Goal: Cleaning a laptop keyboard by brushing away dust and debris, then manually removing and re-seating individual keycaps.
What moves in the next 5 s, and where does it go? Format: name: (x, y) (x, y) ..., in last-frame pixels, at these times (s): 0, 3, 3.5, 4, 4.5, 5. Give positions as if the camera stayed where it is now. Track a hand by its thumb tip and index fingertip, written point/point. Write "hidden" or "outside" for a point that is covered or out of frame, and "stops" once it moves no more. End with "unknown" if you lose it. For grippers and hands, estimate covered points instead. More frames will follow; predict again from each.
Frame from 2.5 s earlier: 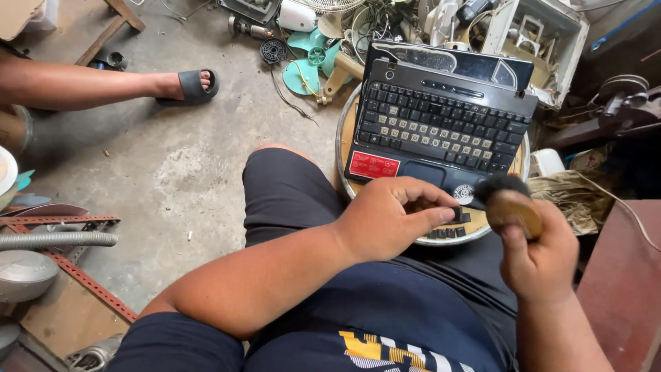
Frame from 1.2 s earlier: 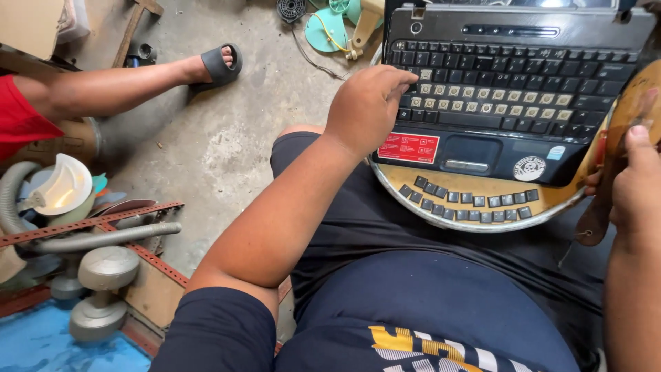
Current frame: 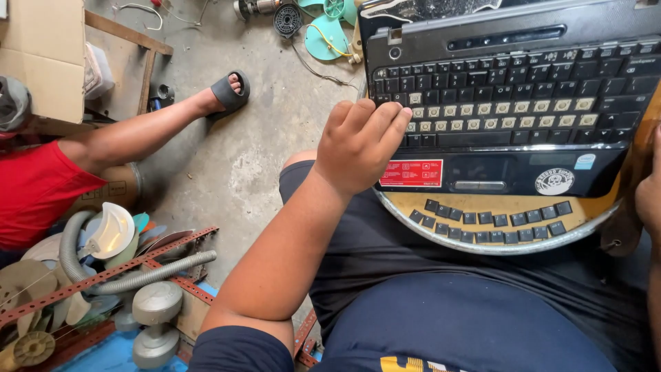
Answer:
wooden brush with black bristles: (642, 170) hidden hidden (637, 206) (643, 149) outside
left hand: (399, 122)/(407, 105) (400, 127)/(364, 79) (398, 128)/(365, 94) (402, 134)/(372, 94) (425, 195)/(414, 194) (410, 201)/(414, 197)

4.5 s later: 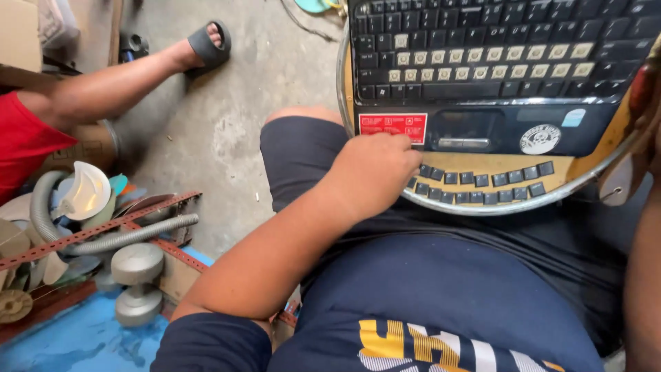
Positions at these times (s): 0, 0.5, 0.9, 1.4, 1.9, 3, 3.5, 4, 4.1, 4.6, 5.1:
wooden brush with black bristles: (638, 129) outside outside (530, 149) (526, 187) (544, 182) (579, 175) (630, 200) (587, 262) outside (592, 202)
black keycap: hidden hidden hidden (469, 153) (468, 166) (474, 164) (478, 139) (464, 180) (474, 185) (456, 244) (481, 236)
left hand: (415, 167)/(405, 165) (400, 172)/(404, 168) (415, 166)/(414, 160) (475, 167)/(476, 146) (475, 178)/(470, 164) (462, 182)/(471, 168) (473, 154)/(464, 123) (453, 206)/(456, 180) (461, 209)/(463, 187) (449, 247)/(439, 249) (465, 249)/(465, 232)
right hand: (660, 109)/(630, 94) outside outside (538, 184)/(544, 157) (527, 222)/(549, 182) (540, 210)/(563, 173) (545, 212)/(571, 193) (601, 238)/outside (562, 284)/(631, 236) outside (586, 239)/(593, 184)

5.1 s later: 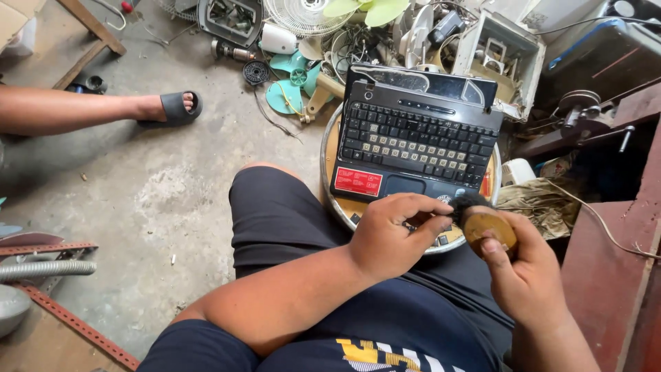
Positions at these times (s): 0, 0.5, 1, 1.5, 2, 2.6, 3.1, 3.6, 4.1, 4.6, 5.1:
wooden brush with black bristles: (485, 224) (495, 229) (474, 219) (464, 228) (494, 232) (487, 265) (481, 278) (479, 269) (455, 183) (405, 129) (403, 115)
black keycap: (452, 215) (441, 207) (440, 203) (429, 213) (448, 207) (457, 250) (451, 264) (436, 266) hidden hidden hidden
left hand: (443, 225)/(446, 211) (434, 218)/(435, 203) (429, 213)/(434, 202) (430, 215)/(435, 206) (439, 216)/(444, 207) (450, 237)/(455, 253) (447, 263)/(440, 265) (430, 265)/(433, 270) (360, 183)/(363, 180) (370, 165)/(371, 160) (372, 164)/(376, 159)
right hand: (486, 244)/(484, 216) (498, 250)/(500, 220) (473, 239)/(485, 213) (468, 246)/(484, 209) (502, 249)/(517, 217) (508, 271)/(507, 243) (503, 299)/(485, 253) (500, 291)/(481, 247) (466, 200)/(481, 196) (416, 168)/(431, 151) (404, 171)/(419, 154)

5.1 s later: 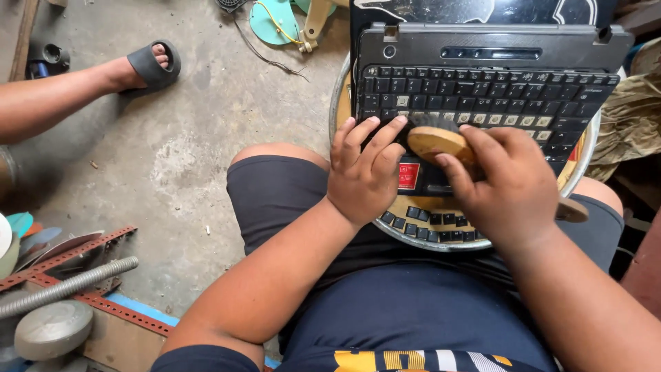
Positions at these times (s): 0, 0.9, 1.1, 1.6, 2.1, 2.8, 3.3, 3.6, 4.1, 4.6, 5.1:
wooden brush with black bristles: (444, 143) (641, 105) (531, 134) (551, 141) (605, 108) (621, 115) (585, 156) stops
black keycap: hidden hidden hidden hidden hidden hidden hidden (552, 231) (595, 286) (460, 216) (390, 115)
left hand: (395, 151)/(400, 146) (396, 147)/(402, 148) (396, 145)/(403, 147) (394, 147)/(401, 148) (391, 152)/(398, 150) (395, 150)/(401, 151) (403, 155)/(405, 155) (460, 199)/(465, 206) (504, 241)/(518, 224) (446, 206)/(446, 200) (391, 112)/(351, 64)
right hand: (445, 156)/(468, 127) (621, 136)/(653, 118) (516, 162)/(545, 134) (532, 171)/(551, 141) (571, 137)/(598, 124) (594, 137)/(608, 111) (599, 139)/(619, 117) (542, 194)/(549, 173) (520, 248)/(516, 216) (467, 219)/(463, 196) (429, 122)/(430, 115)

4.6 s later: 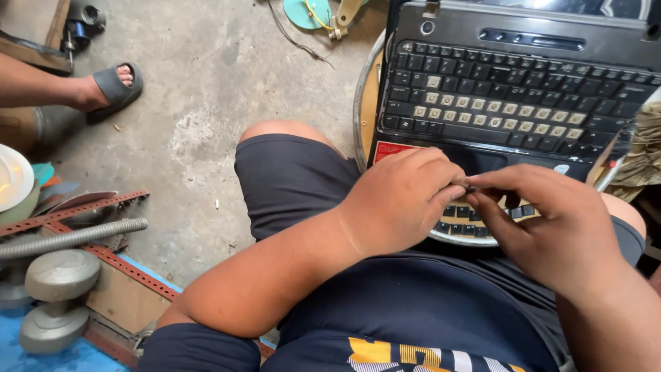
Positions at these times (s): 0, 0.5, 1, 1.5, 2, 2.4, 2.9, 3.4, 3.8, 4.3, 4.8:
wooden brush with black bristles: (609, 160) (609, 160) (609, 160) (609, 160) (609, 160) (609, 160) (609, 160) (609, 160) (609, 160) (612, 130) (617, 128)
black keycap: (468, 188) (420, 96) (415, 92) (418, 89) (424, 82) (426, 82) (418, 98) stops
black keycap: (399, 204) (399, 204) (399, 204) (399, 204) (399, 204) (399, 204) (399, 204) (431, 202) (463, 201) (519, 199) (503, 207)
left hand: (457, 190)/(458, 184) (413, 96)/(377, 44) (416, 103)/(382, 49) (414, 105)/(383, 49) (417, 103)/(384, 47) (415, 101)/(386, 49) (425, 109)/(397, 58) (419, 183)/(420, 179) (423, 186)/(421, 182) (510, 214)/(509, 188) (497, 219)/(502, 203)
right hand: (477, 208)/(475, 184) (450, 110)/(452, 102) (441, 107)/(446, 101) (440, 105)/(445, 99) (440, 103)/(446, 101) (442, 103)/(445, 101) (521, 150)/(533, 149) (537, 192)/(547, 188) (559, 192)/(569, 186) (602, 140)/(625, 122) (594, 145)/(619, 116)

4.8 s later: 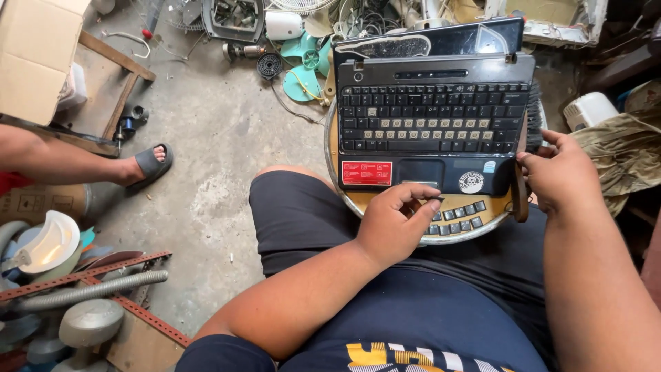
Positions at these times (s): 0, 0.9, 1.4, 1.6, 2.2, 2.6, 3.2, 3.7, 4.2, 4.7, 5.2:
wooden brush with black bristles: (527, 139) (572, 108) (484, 207) (490, 190) (470, 217) (463, 202) (455, 215) (475, 216) (462, 212) (456, 227) (479, 188)
black keycap: (437, 198) (431, 191) (438, 182) (441, 187) (429, 195) (430, 199) (435, 208) (440, 212) (438, 207) (430, 209) (433, 197)
left hand: (433, 207)/(436, 196) (428, 200)/(431, 189) (431, 192)/(433, 180) (430, 198)/(433, 187) (421, 203)/(423, 195) (418, 210)/(420, 202) (424, 220)/(427, 209) (426, 223)/(428, 216) (430, 218)/(430, 212) (428, 222)/(428, 214) (423, 207)/(424, 202)
right hand: (525, 159)/(541, 136) (593, 120)/(563, 116) (480, 229)/(482, 197) (488, 214)/(500, 191) (458, 233)/(471, 211) (462, 225)/(469, 207) (461, 236)/(472, 194) (472, 226)/(480, 196) (461, 222)/(465, 195) (452, 239)/(457, 218) (477, 203)/(487, 179)

